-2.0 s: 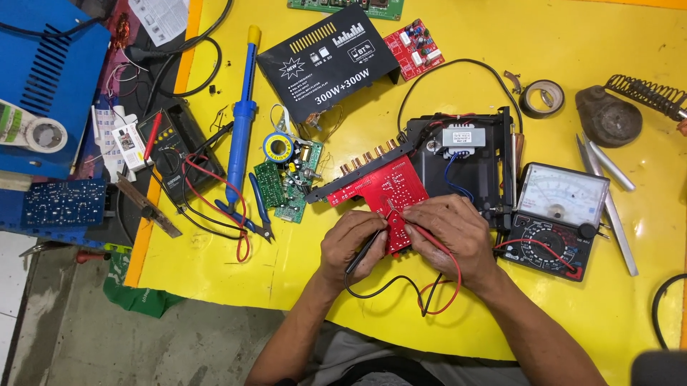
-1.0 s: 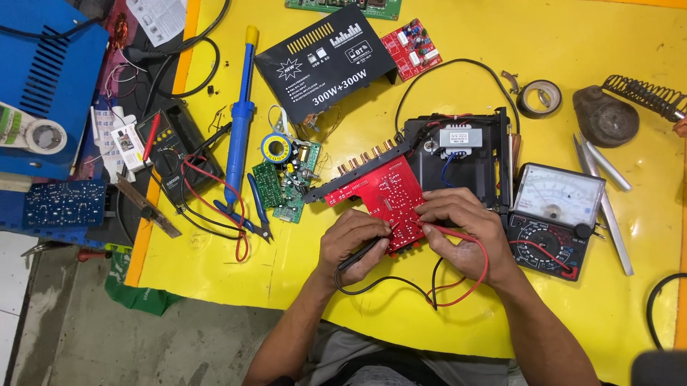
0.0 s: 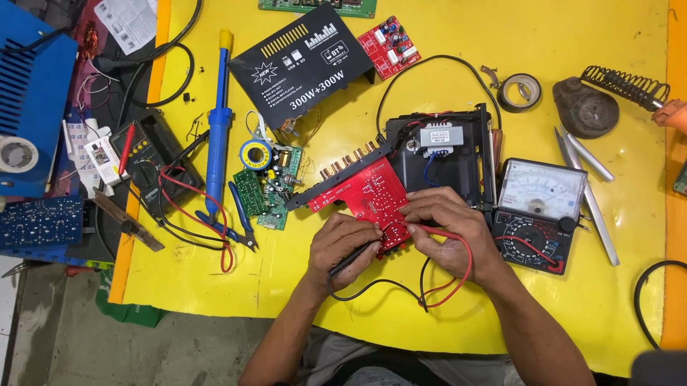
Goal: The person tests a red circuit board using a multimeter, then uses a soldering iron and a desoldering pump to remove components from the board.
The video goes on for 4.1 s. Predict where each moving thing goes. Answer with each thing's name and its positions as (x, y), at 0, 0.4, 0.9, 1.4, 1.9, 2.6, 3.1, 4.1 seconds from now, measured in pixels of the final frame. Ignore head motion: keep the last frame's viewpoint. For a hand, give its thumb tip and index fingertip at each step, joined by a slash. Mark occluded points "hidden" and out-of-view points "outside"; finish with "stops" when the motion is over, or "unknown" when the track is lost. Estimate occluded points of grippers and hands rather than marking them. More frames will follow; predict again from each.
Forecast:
black multimeter probe: (350, 258) (350, 259) (351, 258) (350, 258) (350, 259) (346, 258) (343, 258) (337, 252)
left hand: (381, 244)/(384, 237) (380, 244)/(384, 237) (382, 244)/(384, 237) (381, 244)/(384, 238) (381, 245)/(383, 238) (376, 247)/(377, 240) (375, 245)/(377, 240) (363, 236)/(363, 230)

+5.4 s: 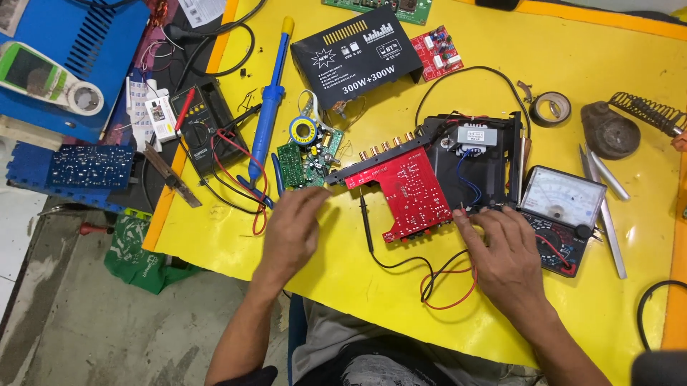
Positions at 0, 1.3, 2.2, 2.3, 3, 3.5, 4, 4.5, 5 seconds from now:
red multimeter probe: (463, 210) (470, 231) stops
blue spool of solder wire: (304, 131) (299, 297) (312, 219) (318, 219) stops
left hand: (313, 208)/(326, 189) (273, 323)/(294, 269) (323, 221)/(297, 201) (343, 226)/(322, 203) (406, 294)/(398, 288) (383, 262)/(376, 237) (389, 227)/(379, 198) (397, 230)/(378, 194) (396, 230)/(379, 201)
right hand: (472, 232)/(459, 213) (321, 310)/(358, 258) (434, 292)/(433, 287) (426, 288)/(424, 278) (443, 319)/(441, 302) (441, 305)/(444, 304) (415, 319)/(419, 315) (414, 315)/(418, 310) (415, 314)/(418, 309)

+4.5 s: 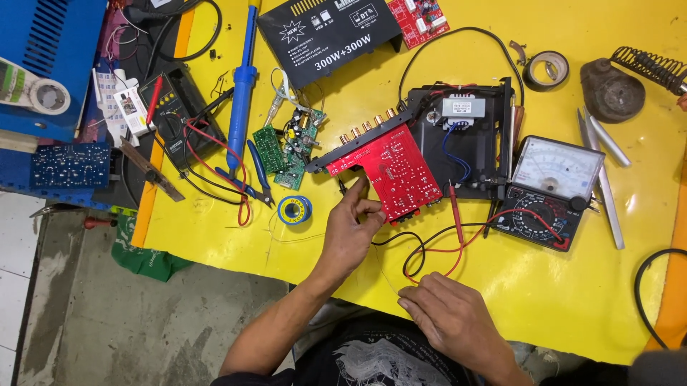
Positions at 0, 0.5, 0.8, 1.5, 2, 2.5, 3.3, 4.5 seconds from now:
orange soldering iron: (683, 103) (683, 103) (683, 103) (683, 103) (683, 103) (683, 103) hidden (462, 187)
left hand: (383, 213)/(363, 176) (382, 213)/(364, 183) (382, 214)/(367, 185) (384, 226)/(370, 199) (406, 272)/(407, 264) (377, 229)/(374, 220) (382, 212)/(378, 206) (381, 209)/(382, 208)
right hand: (399, 301)/(403, 295) (399, 300)/(403, 294) (397, 299)/(401, 292) (407, 283)/(410, 276) (436, 274)/(445, 270) outside/(674, 149) outside (434, 206)/(440, 187)

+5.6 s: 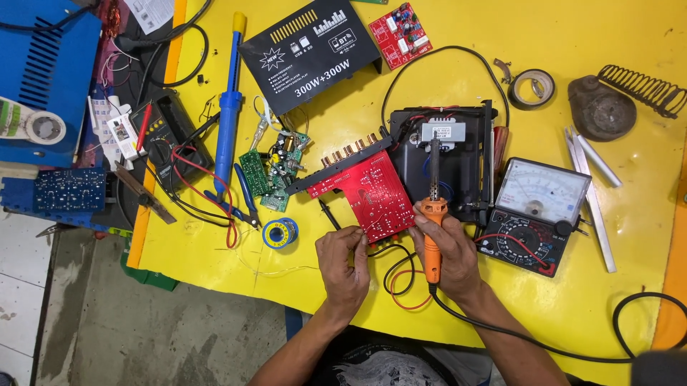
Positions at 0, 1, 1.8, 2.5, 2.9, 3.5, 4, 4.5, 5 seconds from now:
orange soldering iron: (433, 222) (433, 219) (434, 219) (434, 220) (436, 220) (459, 235) (453, 251) (436, 258) (434, 257)
left hand: (364, 239)/(361, 238) (364, 239)/(364, 240) (362, 237)/(362, 239) (356, 227)/(356, 229) (353, 231)/(354, 229) (348, 263)/(345, 260) (343, 241)/(340, 233) (352, 225)/(349, 220) (352, 224)/(348, 221)
right hand: (410, 233)/(422, 220) (412, 230)/(419, 215) (412, 229)/(420, 215) (412, 228)/(421, 215) (411, 231)/(424, 215) (445, 251)/(454, 231) (446, 263)/(458, 242) (434, 263)/(440, 244) (432, 261)/(438, 241)

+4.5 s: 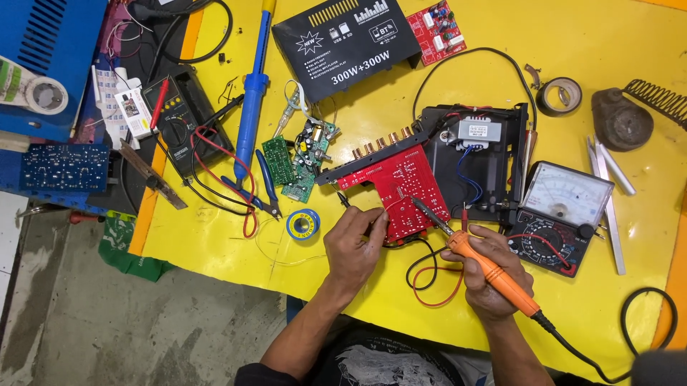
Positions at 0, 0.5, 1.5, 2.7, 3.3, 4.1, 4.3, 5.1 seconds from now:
orange soldering iron: (472, 253) (469, 252) (467, 251) (467, 249) (477, 254) (505, 271) (509, 272) (505, 250)
blue and yellow desoldering pump: (254, 88) (254, 88) (254, 88) (254, 88) (254, 88) (250, 83) (249, 80) (402, 285)
left hand: (385, 217)/(382, 212) (386, 216)/(381, 213) (386, 216)/(381, 212) (386, 215)/(381, 210) (384, 227)/(381, 223) (266, 102)/(246, 82) (252, 89)/(243, 76) (383, 265)/(385, 266)
right hand: (469, 258)/(475, 240) (466, 256)/(472, 237) (464, 256)/(470, 238) (464, 253)/(470, 236) (473, 259)/(480, 242) (504, 279)/(513, 258) (511, 282)/(521, 262) (521, 295)/(520, 247)

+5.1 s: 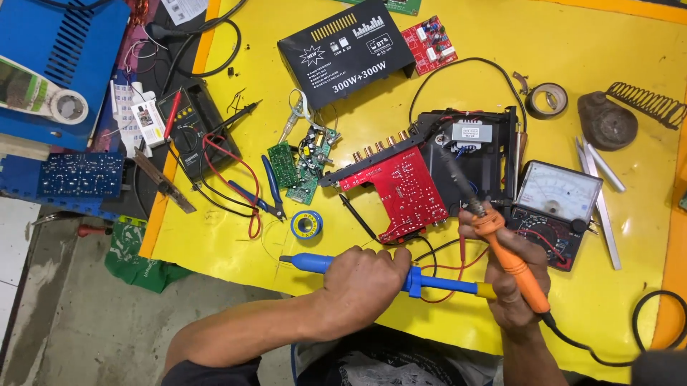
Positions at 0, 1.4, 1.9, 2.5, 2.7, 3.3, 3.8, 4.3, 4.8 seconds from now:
orange soldering iron: (498, 238) (470, 243) (471, 243) (471, 244) (498, 249) (482, 157) (468, 141) (459, 139) (440, 150)
blue and yellow desoldering pump: (403, 280) (326, 155) (339, 152) (354, 148) (307, 159) (364, 203) (370, 199) stops
left hand: (384, 262)/(386, 263) (312, 179)/(330, 115) (325, 175)/(345, 115) (335, 162)/(363, 122) (295, 180)/(309, 118) (383, 210)/(372, 209) (388, 209)/(374, 200) stops
right hand: (514, 280)/(512, 235) (470, 244)/(469, 231) (468, 245)/(468, 232) (470, 244)/(470, 233) (497, 249)/(498, 237) (473, 152)/(474, 149) (455, 141)/(454, 138) (450, 140)/(447, 137) (431, 147)/(430, 150)

